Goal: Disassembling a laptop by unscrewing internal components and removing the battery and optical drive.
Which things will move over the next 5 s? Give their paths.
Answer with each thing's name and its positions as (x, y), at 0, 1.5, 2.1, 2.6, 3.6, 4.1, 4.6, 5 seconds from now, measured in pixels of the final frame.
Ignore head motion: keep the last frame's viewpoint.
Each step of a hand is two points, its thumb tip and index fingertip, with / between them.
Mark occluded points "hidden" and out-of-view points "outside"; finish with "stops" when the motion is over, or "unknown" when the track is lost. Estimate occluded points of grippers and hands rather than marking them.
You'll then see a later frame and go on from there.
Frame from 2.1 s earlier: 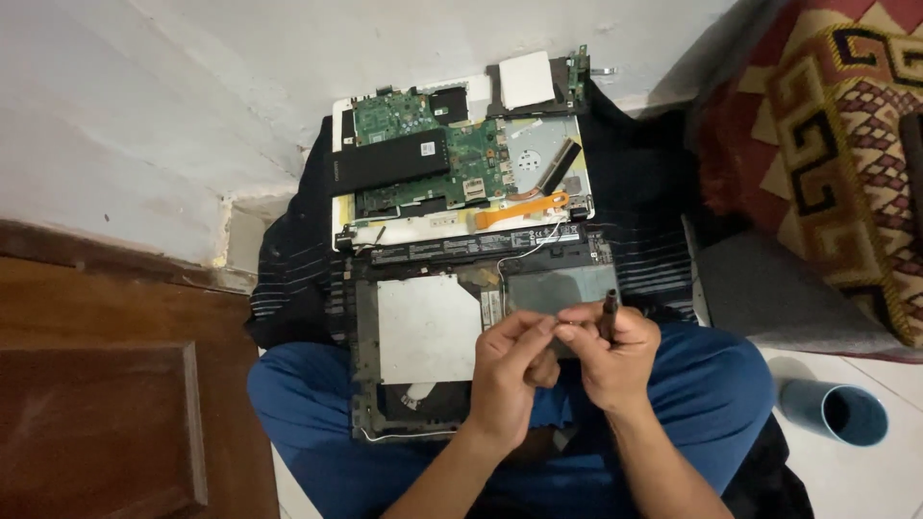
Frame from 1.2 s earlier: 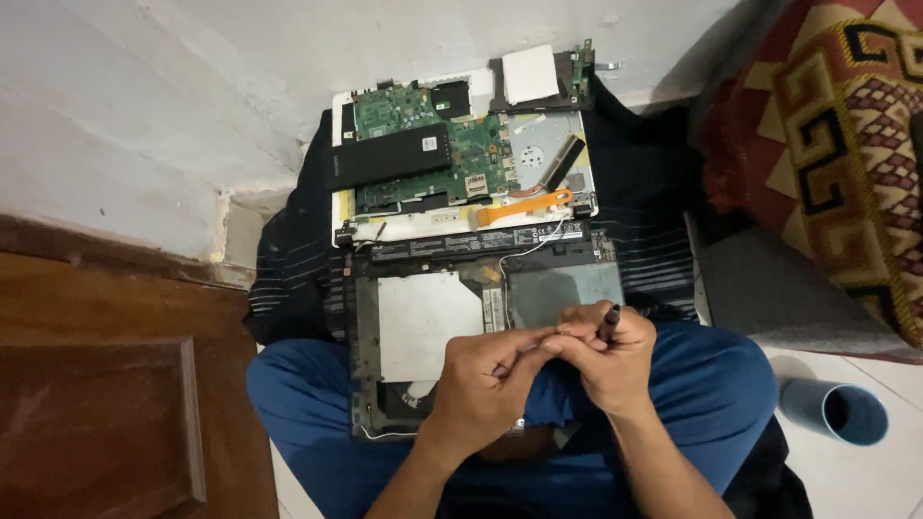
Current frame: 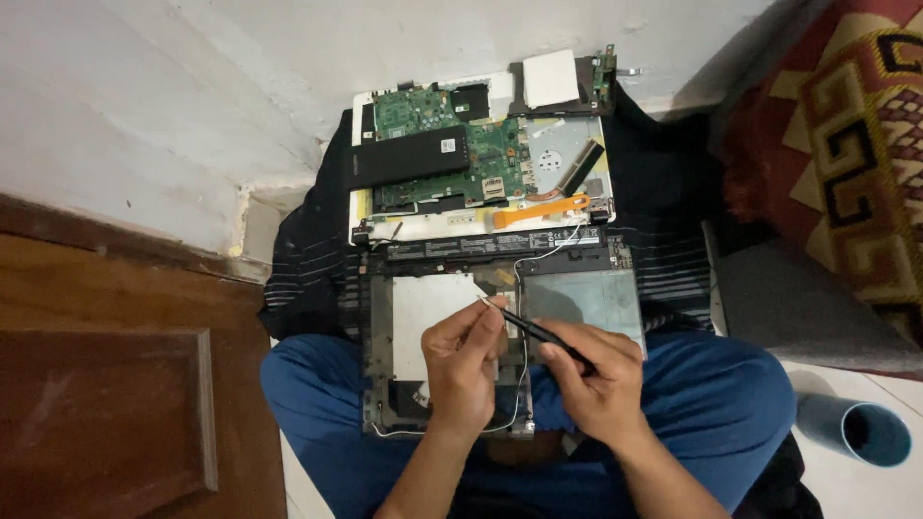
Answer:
black precision screwdriver: (548, 339) (538, 347) (569, 336) (557, 346) (592, 348) (609, 357) (616, 360) (618, 356)
small metal screwdriver bit: (487, 303) hidden (494, 309) (475, 324) (505, 319) (518, 347) (525, 354) (527, 360)
tiny screw: hidden hidden (460, 314) (458, 319) (498, 317) hidden hidden hidden
left hand: (493, 318)/(506, 301) (497, 325)/(511, 315) (451, 308)/(462, 260) (449, 310)/(454, 258) (509, 346)/(500, 314) (502, 353)/(507, 339) (505, 361)/(511, 344) (505, 366)/(513, 352)
right hand: (540, 350)/(537, 323) (535, 360)/(530, 347) (577, 354)/(585, 343) (567, 357)/(569, 342) (586, 356)/(588, 337) (621, 360)/(614, 347) stops

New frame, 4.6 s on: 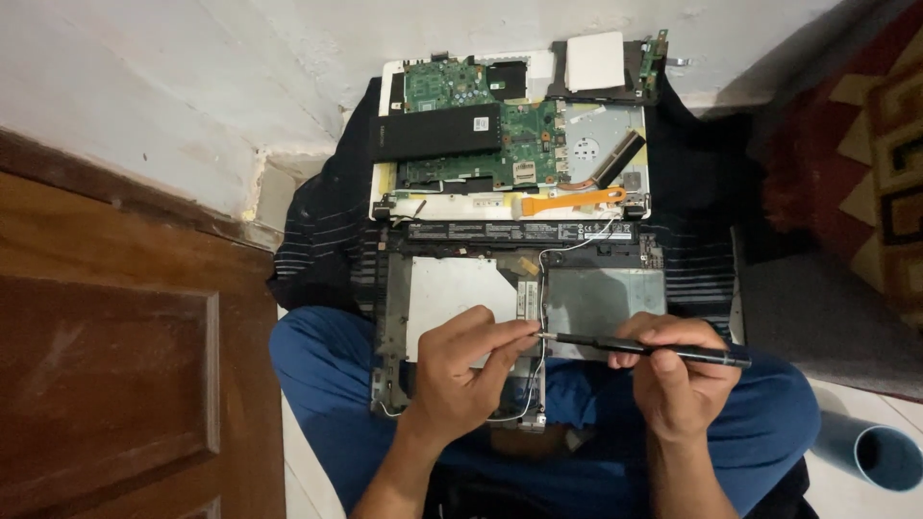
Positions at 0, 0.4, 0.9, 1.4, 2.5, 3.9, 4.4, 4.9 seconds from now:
black precision screwdriver: (646, 349) (648, 346) (647, 341) (650, 339) (623, 322) (555, 308) (549, 311) (563, 317)
small metal screwdriver bit: (549, 336) (550, 342) (552, 343) (554, 335) (538, 321) (491, 306) (487, 311) (498, 316)
tiny screw: hidden hidden hidden (541, 335) (524, 320) (480, 305) (476, 310) (487, 316)
left hand: (528, 341)/(537, 324) (529, 346)/(539, 332) (537, 359)/(539, 333) (477, 316)/(505, 289) (417, 298)/(414, 290) (423, 288)/(427, 268) (434, 282)/(430, 270) (431, 291)/(434, 274)
right hand: (658, 351)/(649, 337) (658, 347)/(647, 332) (662, 341)/(644, 328) (664, 340)/(651, 324) (636, 324)/(630, 310) (557, 309)/(565, 298) (548, 314)/(558, 302) (564, 317)/(574, 305)

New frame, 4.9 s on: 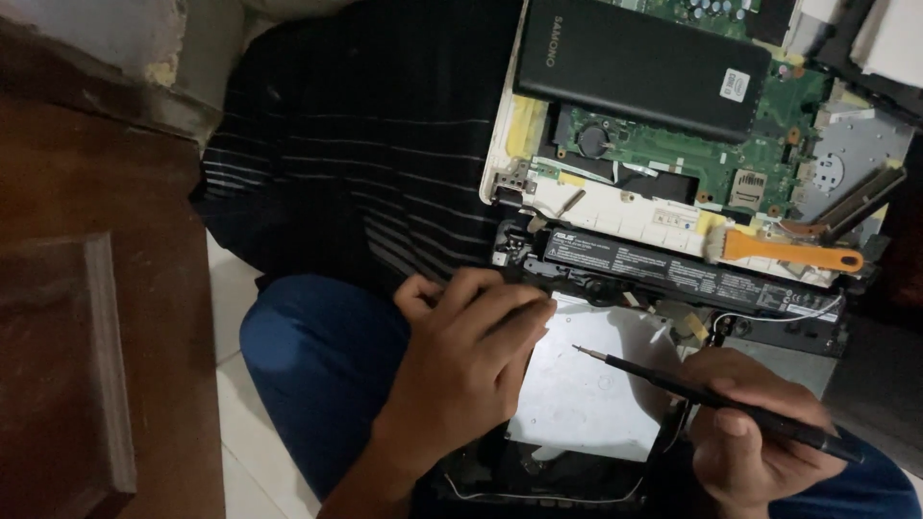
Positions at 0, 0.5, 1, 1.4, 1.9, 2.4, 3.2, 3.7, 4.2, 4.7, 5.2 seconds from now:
black precision screwdriver: (718, 402) (712, 403) (724, 391) (728, 384) (728, 378) (736, 379) (751, 390) (760, 402) (759, 420) (741, 402) (770, 373)
small metal screwdriver bit: (596, 355) (589, 352) (598, 333) (599, 324) (599, 321) (608, 319) (614, 331) (616, 365) (609, 365) (597, 355) (632, 321)
tiny screw: (575, 347) (569, 346) (583, 326) (584, 318) (588, 314) (591, 310) (597, 324) (599, 362) (603, 347) (607, 331) (611, 314)
left hand: (542, 330)/(557, 310) (535, 319)/(553, 301) (551, 325)/(553, 297) (542, 339)/(571, 300) (541, 342)/(574, 301) (554, 329)/(559, 293) (560, 333)/(572, 300) (592, 367)/(595, 353) (580, 357)/(585, 353) (577, 345)/(587, 349) (564, 294)/(570, 284)
right hand: (728, 409)/(736, 390) (715, 409)/(726, 389) (730, 401)/(741, 377) (730, 386)/(743, 371) (724, 371)/(740, 359) (743, 383)/(759, 368) (752, 399)/(763, 378) (774, 411)/(771, 389) (762, 432)/(769, 401) (737, 406)/(750, 387) (767, 373)/(784, 356)

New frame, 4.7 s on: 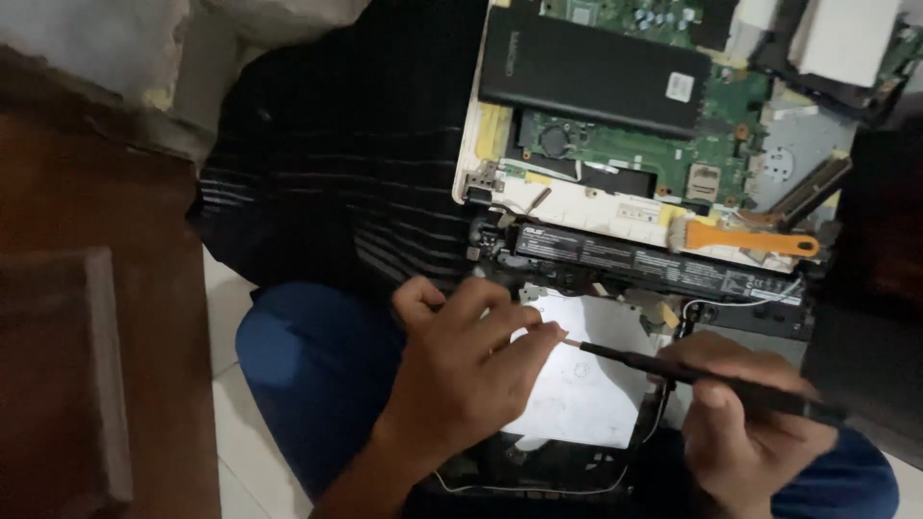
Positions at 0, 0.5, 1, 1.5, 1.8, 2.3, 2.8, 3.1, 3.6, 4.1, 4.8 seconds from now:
black precision screwdriver: (704, 379) (729, 350) (721, 348) (690, 341) (677, 336) (679, 321) (670, 320) (666, 319) (658, 312) (652, 291) (626, 292)
small metal screwdriver bit: (571, 343) (601, 309) (593, 309) (581, 296) (578, 290) (567, 282) (558, 282) (554, 281) (550, 279) hidden hidden
tiny screw: (579, 320) (582, 303) (575, 303) (566, 289) (563, 284) (551, 278) hidden hidden hidden hidden hidden
left hand: (548, 330)/(555, 332) (536, 284)/(540, 274) (535, 297)/(539, 276) (551, 315)/(542, 275) (548, 314)/(541, 272) (541, 306)/(539, 268) stops
right hand: (701, 384)/(712, 365) (727, 351)/(740, 334) (717, 348)/(729, 332) (684, 344)/(695, 331) (689, 336)/(691, 330) (683, 324)/(689, 316) (665, 346)/(681, 343) (647, 304)/(666, 300) (624, 301)/(649, 293) (619, 321)/(634, 277) (670, 319)/(656, 291)

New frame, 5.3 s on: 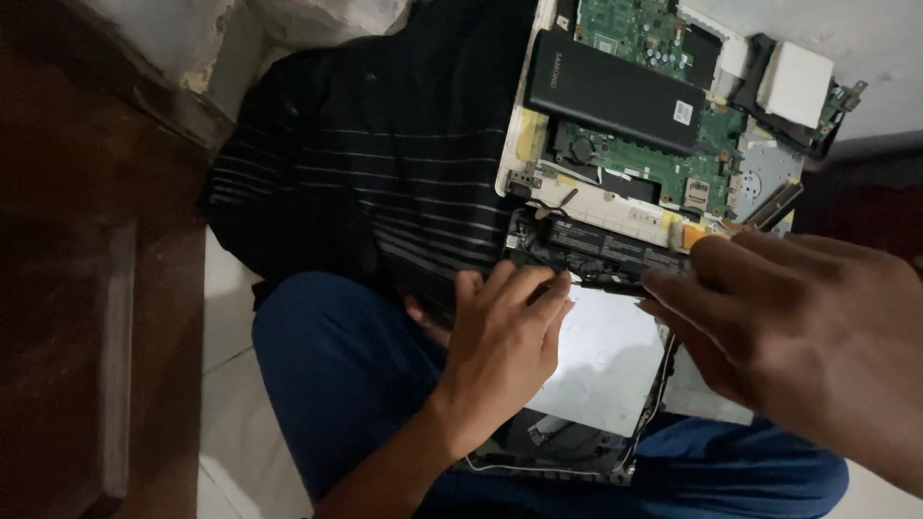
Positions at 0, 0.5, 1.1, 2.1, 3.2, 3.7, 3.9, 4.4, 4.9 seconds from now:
black precision screwdriver: (642, 291) (647, 299) (649, 290) (647, 291) (661, 295) (660, 295) (659, 298) (660, 304) (644, 308)
left hand: (563, 304)/(570, 273) (560, 306)/(570, 274) (572, 299)/(564, 273) (589, 323)/(556, 261) (589, 321)/(561, 263) (588, 321)/(563, 265) (588, 322)/(567, 267) (590, 321)/(564, 297) (587, 320)/(563, 289)
right hand: (681, 316)/(664, 284) (672, 333)/(689, 300) (691, 310)/(686, 279) (668, 318)/(686, 277) (676, 321)/(681, 261) (674, 324)/(688, 273) (663, 315)/(730, 336) (666, 328)/(728, 343) (670, 327)/(682, 317)

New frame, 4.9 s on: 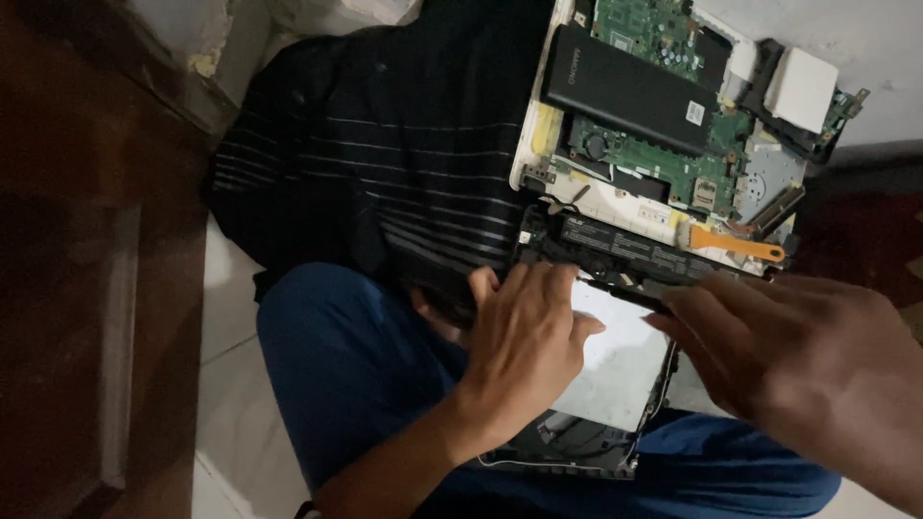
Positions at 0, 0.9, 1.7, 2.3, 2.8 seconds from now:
black precision screwdriver: (656, 304) (647, 304) (651, 318) (653, 316) (821, 369)
small metal screwdriver bit: hidden hidden (584, 288) (582, 286) (740, 310)
right hand: (682, 324)/(694, 314) (726, 344)/(673, 301) (701, 356)/(680, 321) (696, 356)/(681, 322) (840, 399)/(856, 378)

